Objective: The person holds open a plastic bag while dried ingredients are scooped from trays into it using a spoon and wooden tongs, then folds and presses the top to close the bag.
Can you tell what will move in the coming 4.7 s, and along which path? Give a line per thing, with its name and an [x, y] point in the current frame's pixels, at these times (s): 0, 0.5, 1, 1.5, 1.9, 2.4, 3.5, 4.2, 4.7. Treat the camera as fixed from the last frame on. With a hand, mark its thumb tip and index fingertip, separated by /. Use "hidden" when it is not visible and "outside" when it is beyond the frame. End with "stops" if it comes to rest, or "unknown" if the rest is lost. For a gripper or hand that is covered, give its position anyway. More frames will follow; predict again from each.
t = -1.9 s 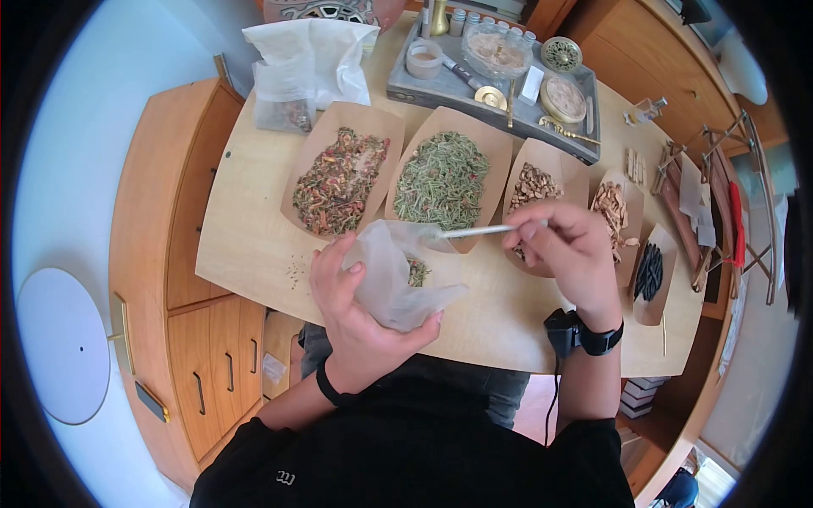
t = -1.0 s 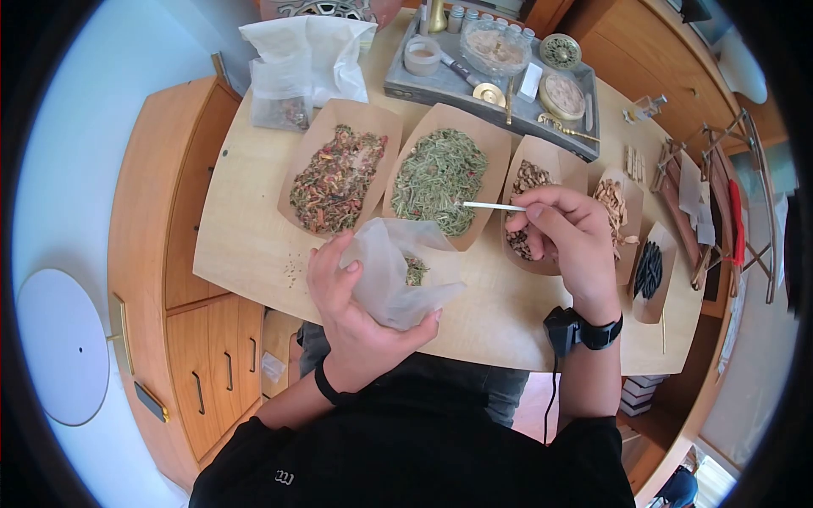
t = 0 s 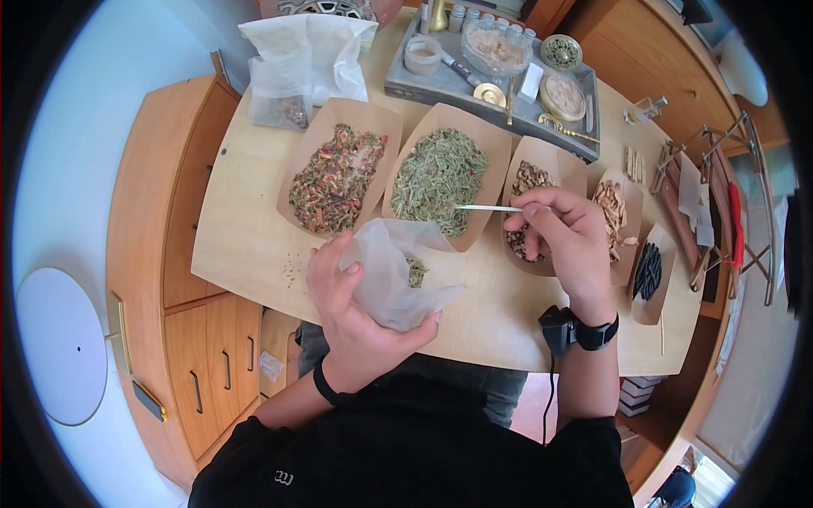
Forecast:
translucent white bag: [398, 274] [398, 275] [401, 274] [399, 274] [399, 274] [401, 272] [393, 295] [388, 276] [388, 273]
small white spoon: [495, 208] [518, 200] [492, 200] [507, 210] [526, 169] [513, 163] [501, 147] [487, 181] [485, 200]
left hand: [423, 306]/[359, 261] [421, 305]/[362, 259] [433, 310]/[364, 264] [434, 335]/[376, 307] [419, 334]/[355, 303] [432, 320]/[377, 265] [422, 331]/[359, 297] [417, 311]/[352, 284] [424, 309]/[354, 280]
right hand: [527, 205]/[512, 203] [549, 202]/[537, 193] [521, 202]/[504, 196] [541, 217]/[523, 203] [553, 179]/[543, 167] [541, 166]/[548, 170] [530, 157]/[537, 164] [509, 187]/[505, 181] [515, 210]/[512, 201]

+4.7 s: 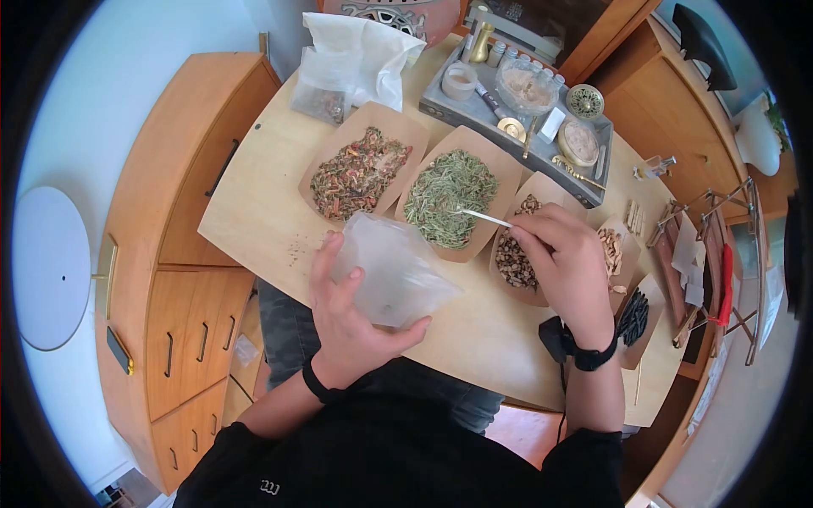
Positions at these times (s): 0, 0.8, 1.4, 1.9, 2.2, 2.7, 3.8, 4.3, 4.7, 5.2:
small white spoon: [493, 220] [496, 221] [501, 205] [492, 216] [470, 252] [488, 225] [489, 220] [509, 199] [485, 220] [509, 221]
right hand: [518, 233]/[517, 225] [512, 231]/[511, 224] [528, 233]/[526, 220] [514, 226]/[512, 219] [504, 257]/[501, 243] [506, 234]/[505, 225] [512, 232]/[510, 224] [527, 218]/[530, 210] [510, 231]/[508, 224] [531, 234]/[531, 223]

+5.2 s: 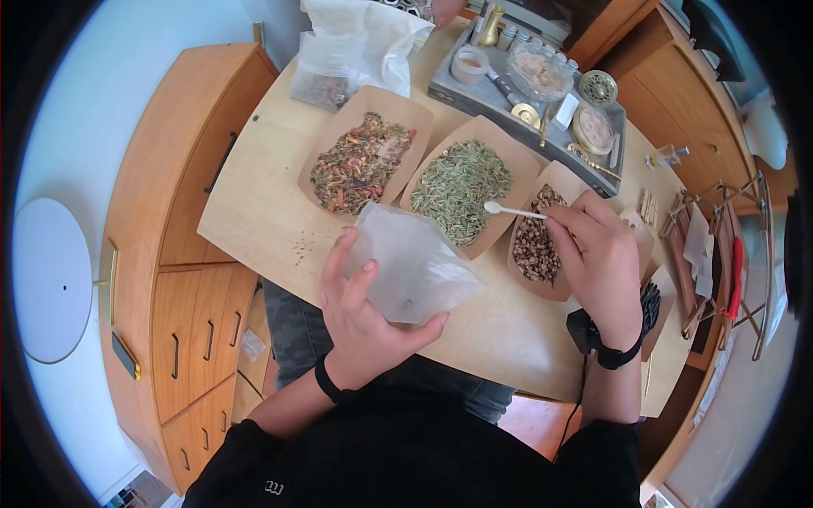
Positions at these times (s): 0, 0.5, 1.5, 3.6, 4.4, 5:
small white spoon: [527, 213] [505, 214] [508, 210] [505, 225] [507, 215] [508, 222]
right hand: [550, 227]/[549, 216] [529, 224]/[527, 217] [530, 220]/[527, 213] [532, 230]/[529, 222] stops

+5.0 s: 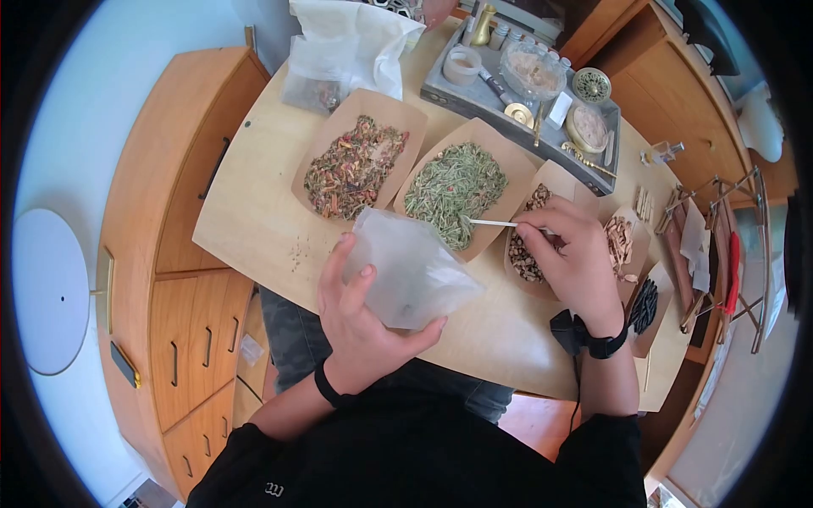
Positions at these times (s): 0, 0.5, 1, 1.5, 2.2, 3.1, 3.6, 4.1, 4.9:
small white spoon: [503, 224] [490, 261] [500, 225] [514, 216] [492, 251] [503, 247] [499, 219] [497, 245] [499, 210]
right hand: [525, 230]/[522, 221] [526, 248]/[523, 241] [516, 234]/[514, 226] [536, 231]/[536, 224] [526, 247]/[523, 240] [531, 240]/[526, 236] [517, 225]/[516, 217] [519, 246]/[517, 239] [518, 217]/[515, 210]

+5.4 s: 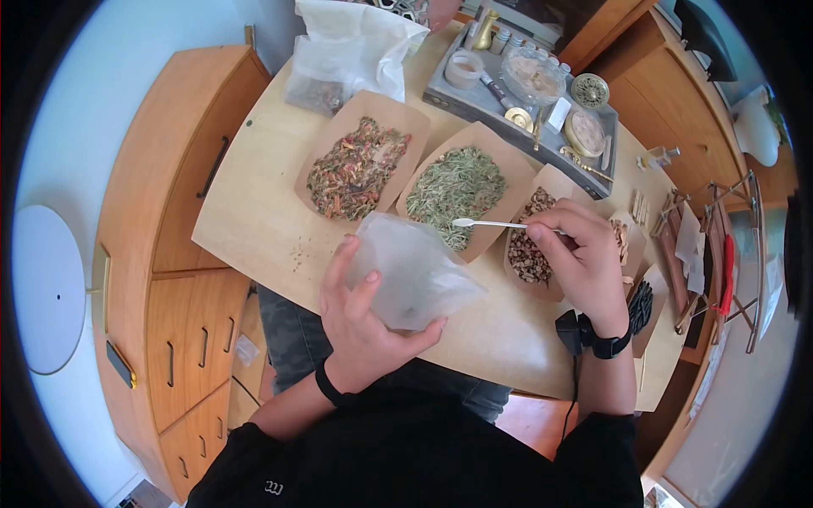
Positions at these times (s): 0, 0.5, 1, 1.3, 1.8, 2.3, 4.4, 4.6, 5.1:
translucent white bag: [412, 272] [401, 283] [400, 284] [399, 283] [409, 277] [408, 276] hidden [410, 273] hidden
small white spoon: [506, 225] [511, 219] [506, 205] [537, 191] [510, 207] [490, 241] [521, 198] [505, 212] [495, 233]
left hand: [435, 313]/[381, 268] [425, 316]/[365, 301] [426, 315]/[367, 303] [426, 317]/[372, 298] [437, 318]/[383, 278] [437, 316]/[383, 275] unknown
right hand: [532, 231]/[530, 224] [526, 227]/[528, 226] [528, 213]/[530, 212] [560, 204]/[562, 200] [525, 212]/[523, 211] [518, 249]/[516, 239] [544, 202]/[544, 196] [522, 216]/[520, 210] [524, 240]/[521, 231]

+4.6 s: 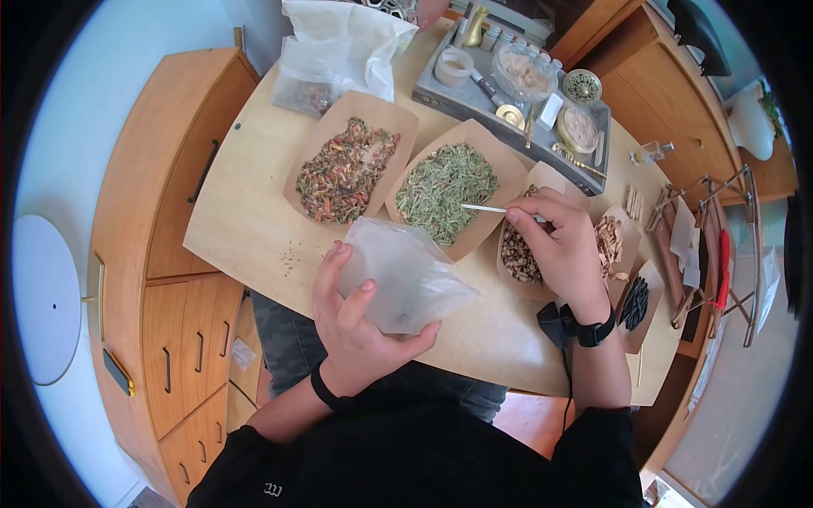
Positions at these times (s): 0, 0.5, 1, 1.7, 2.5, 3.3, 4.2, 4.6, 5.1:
small white spoon: [497, 211] [487, 233] [490, 225] [493, 231] [478, 211] [500, 206] [493, 216] [487, 248] [487, 223]
right hand: [514, 215]/[512, 209] [517, 240]/[514, 230] [507, 226]/[506, 221] [516, 235]/[515, 231] [502, 220]/[503, 218] [514, 209]/[514, 203] [509, 218]/[508, 213] [513, 238]/[510, 233] [505, 226]/[507, 219]

